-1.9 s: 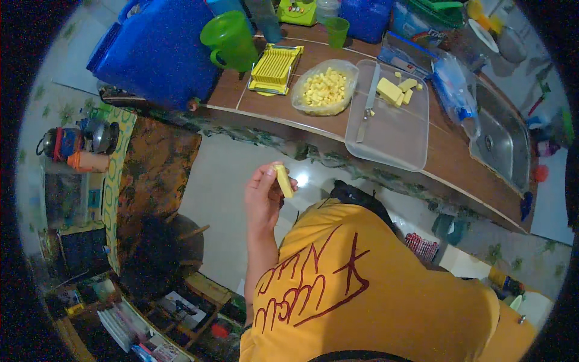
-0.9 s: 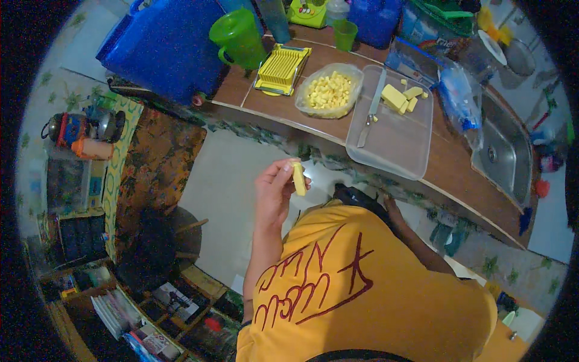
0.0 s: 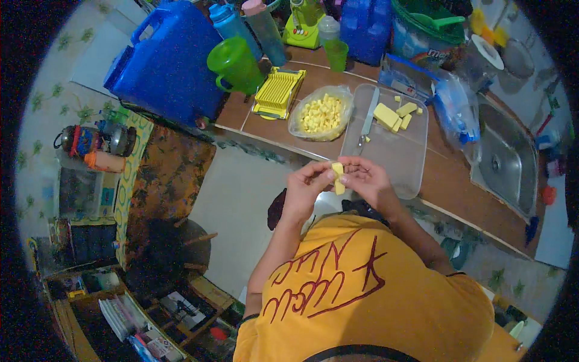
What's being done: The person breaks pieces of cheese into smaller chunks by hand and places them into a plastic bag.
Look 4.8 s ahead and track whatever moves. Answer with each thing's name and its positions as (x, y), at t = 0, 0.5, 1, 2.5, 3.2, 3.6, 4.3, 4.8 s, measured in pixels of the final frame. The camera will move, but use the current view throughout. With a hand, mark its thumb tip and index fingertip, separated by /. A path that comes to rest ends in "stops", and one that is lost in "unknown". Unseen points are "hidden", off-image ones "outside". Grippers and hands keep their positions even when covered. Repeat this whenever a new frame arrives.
long yellow cheese strip: (338, 178) (349, 166) (359, 160) (322, 152) (325, 136) (323, 126) (301, 120) (336, 140)
left hand: (331, 169)/(333, 162) (345, 162)/(345, 153) (356, 155)/(355, 146) (322, 158)/(322, 140) (340, 135)/(340, 132) (337, 124)/(340, 125) (314, 112)/(319, 114) (351, 137)/(351, 140)
right hand: (344, 177)/(340, 160) (356, 164)/(350, 150) (366, 155)/(360, 142) (331, 155)/(327, 133) (357, 137)/(354, 128) (350, 128)/(346, 122) (364, 105)/(362, 92) (374, 144)/(377, 140)

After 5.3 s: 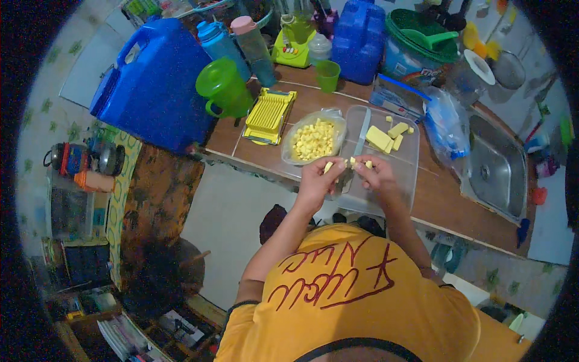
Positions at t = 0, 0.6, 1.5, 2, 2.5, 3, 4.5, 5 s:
long yellow cheese strip: (327, 167) (314, 173) (291, 174) (282, 165) (278, 162) (295, 160) (297, 144) (289, 141)
small yellow cheese cube: (353, 160) (334, 167) (308, 170) hidden hidden hidden hidden hidden
left hand: (344, 161)/(345, 160) (330, 168)/(332, 164) (299, 165)/(306, 167) (294, 158)/(296, 156) (289, 154)/(291, 149) (315, 158)/(313, 149) (311, 138)/(313, 138) (302, 133)/(302, 133)
right hand: (358, 163)/(355, 161) (340, 166)/(342, 166) (312, 169)/(307, 163) (312, 139)/(314, 130) (320, 137)/(322, 127) (326, 158)/(325, 150) (328, 142)/(326, 131) (328, 140)/(325, 131)

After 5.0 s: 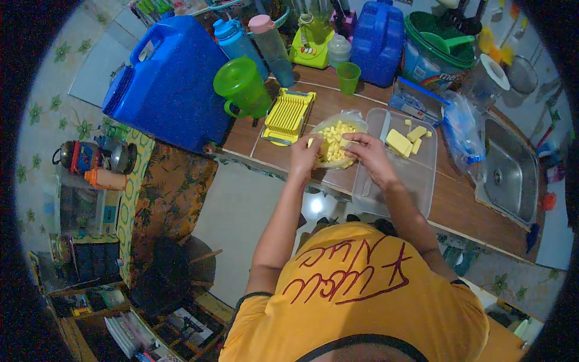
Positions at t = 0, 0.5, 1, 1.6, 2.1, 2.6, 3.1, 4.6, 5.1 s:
left hand: (323, 135)/(323, 135) (337, 139)/(337, 138) (323, 134)/(322, 131) (335, 138)/(335, 137) (324, 137)/(325, 132) (333, 135)/(333, 134) (322, 135)/(323, 132) (321, 134)/(322, 135) (316, 135)/(321, 128)

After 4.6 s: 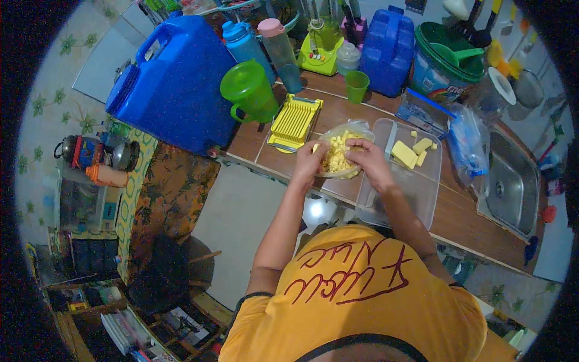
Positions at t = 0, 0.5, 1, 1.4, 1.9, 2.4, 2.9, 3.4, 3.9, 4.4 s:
long yellow cheese strip: (316, 148) (327, 154) (340, 157) (348, 159) (351, 153) (350, 149) hidden hidden hidden hidden
left hand: (327, 143)/(328, 143) (323, 144)/(327, 137) (334, 156)/(336, 152) (337, 160)/(342, 159) (338, 156)/(344, 155) (337, 151)/(346, 152) (329, 151)/(326, 147) (327, 150)/(325, 149) (329, 151)/(325, 148) (326, 145)/(329, 147)
right hand: (352, 149)/(348, 141) (348, 148)/(345, 138) (345, 160)/(343, 148) (348, 161)/(346, 150) (348, 154)/(346, 143) (352, 148)/(349, 141) (359, 128)/(356, 121) (365, 139)/(362, 131) (418, 139)/(418, 130) (409, 159)/(408, 151)

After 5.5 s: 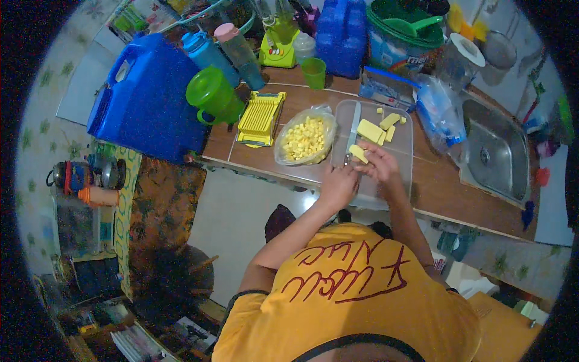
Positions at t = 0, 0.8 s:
short yellow cheese slice: (359, 154) (333, 145)
left hand: (356, 178)/(357, 171) (342, 171)/(344, 162)
right hand: (370, 149)/(362, 142) (343, 140)/(336, 132)

